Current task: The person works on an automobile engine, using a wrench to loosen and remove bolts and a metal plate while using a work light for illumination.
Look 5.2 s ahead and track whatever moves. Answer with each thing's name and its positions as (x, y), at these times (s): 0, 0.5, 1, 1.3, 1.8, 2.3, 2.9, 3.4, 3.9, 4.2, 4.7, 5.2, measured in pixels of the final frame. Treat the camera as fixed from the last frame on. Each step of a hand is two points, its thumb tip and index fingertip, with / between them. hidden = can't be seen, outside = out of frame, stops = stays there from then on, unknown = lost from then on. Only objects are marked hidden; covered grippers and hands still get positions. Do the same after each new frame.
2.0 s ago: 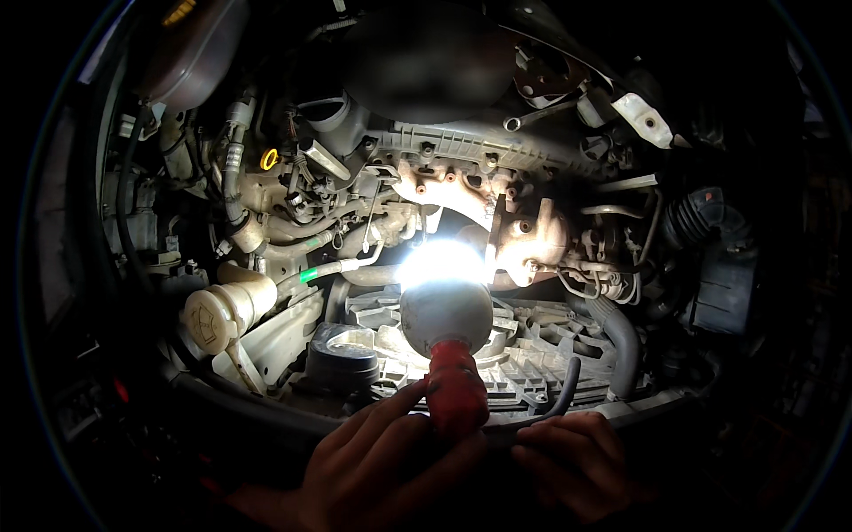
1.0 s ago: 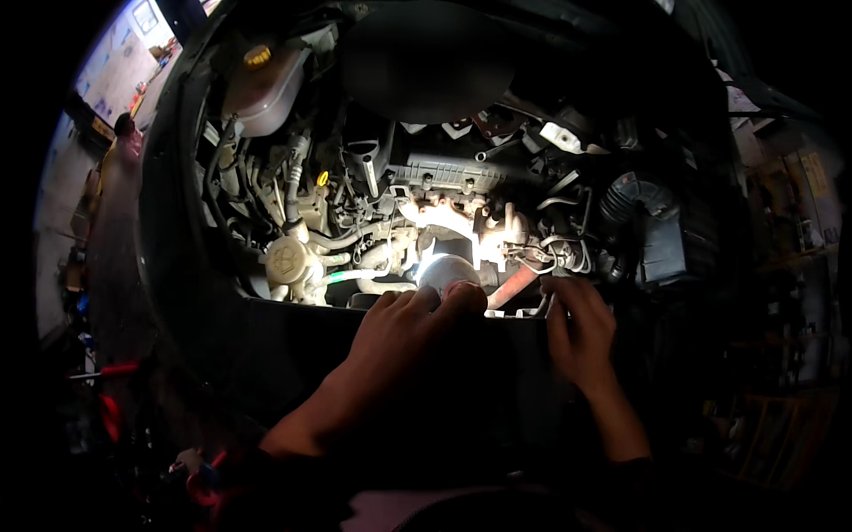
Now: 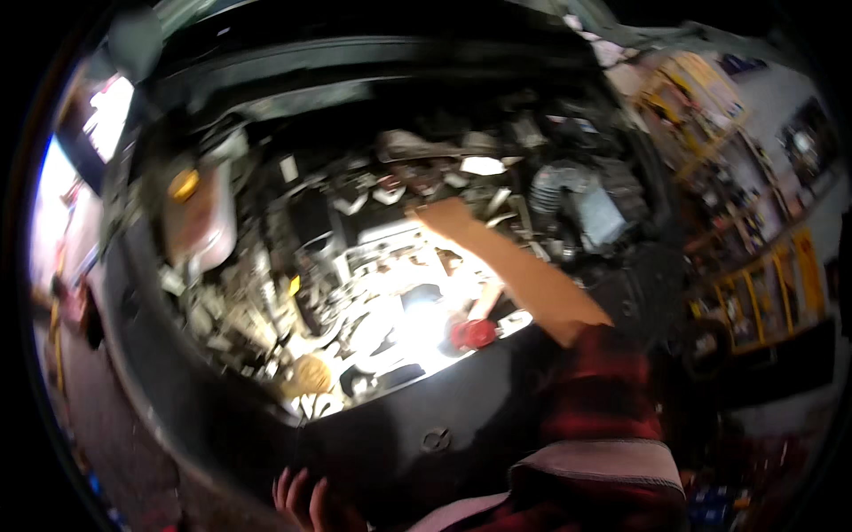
steel combination wrench: (423, 205) (419, 213) (441, 209) (459, 207) (430, 232) (434, 231) (451, 234) (550, 196) (643, 165) (605, 184) (616, 184) (468, 192)
left hand: (323, 493)/(322, 481) (329, 497)/(320, 480) (322, 492)/(317, 479) (319, 492)/(318, 487) (322, 495)/(320, 489) (321, 497)/(319, 488) (322, 494)/(320, 488) (327, 494)/(318, 481) (313, 493)/(307, 484) (311, 494)/(306, 487) (317, 481)/(309, 471) (373, 255)/(376, 230)
right hand: (425, 221)/(413, 210) (412, 223)/(416, 216) (416, 224)/(414, 214) (456, 224)/(457, 211) (446, 236)/(432, 229) (453, 240)/(431, 227) (459, 249)/(455, 240) (437, 235)/(432, 230) (627, 157)/(626, 169) (592, 188)/(605, 177) (614, 189)/(617, 179) (442, 211)/(427, 215)

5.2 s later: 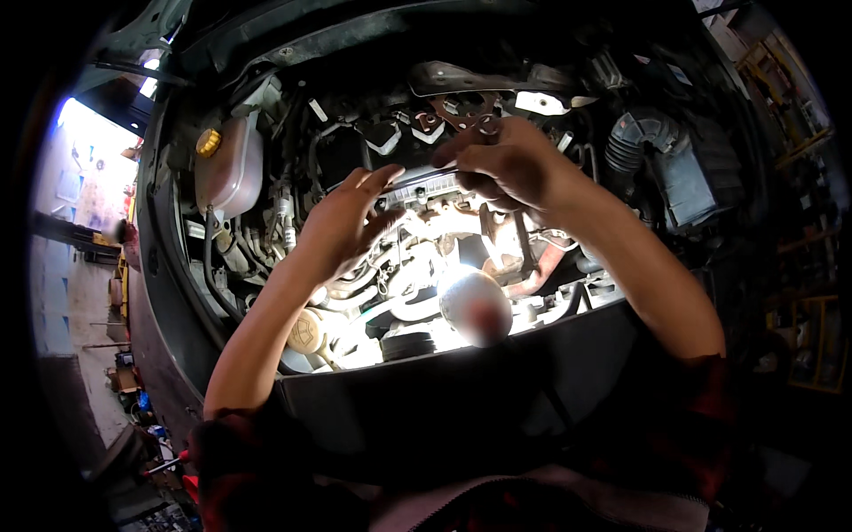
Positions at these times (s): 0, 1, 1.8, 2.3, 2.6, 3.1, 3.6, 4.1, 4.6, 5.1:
steel combination wrench: (495, 138) (501, 180) (501, 190) (478, 174) (457, 160) (475, 150) (353, 367) outside (361, 476) (339, 434)
slim steel wrench: (433, 169) hidden hidden (433, 202) (403, 191) (408, 176) (317, 376) outside (320, 475) (341, 444)
left hand: (386, 208)/(394, 179) (367, 187)/(360, 181) (370, 189)/(363, 185) (379, 186)/(378, 176) (386, 195)/(391, 187) (388, 193)/(388, 193) (336, 310)/(377, 301) (406, 523)/(404, 508) (370, 517)/(368, 507) (362, 506)/(363, 502)
right hand: (461, 161)/(445, 165) (455, 213)/(463, 213) (455, 213)/(462, 215) (450, 190)/(454, 192) (423, 175)/(435, 175) (424, 148)/(441, 163) (393, 343)/(311, 268) outside/(255, 528) (355, 477)/(357, 473) (332, 432)/(335, 427)

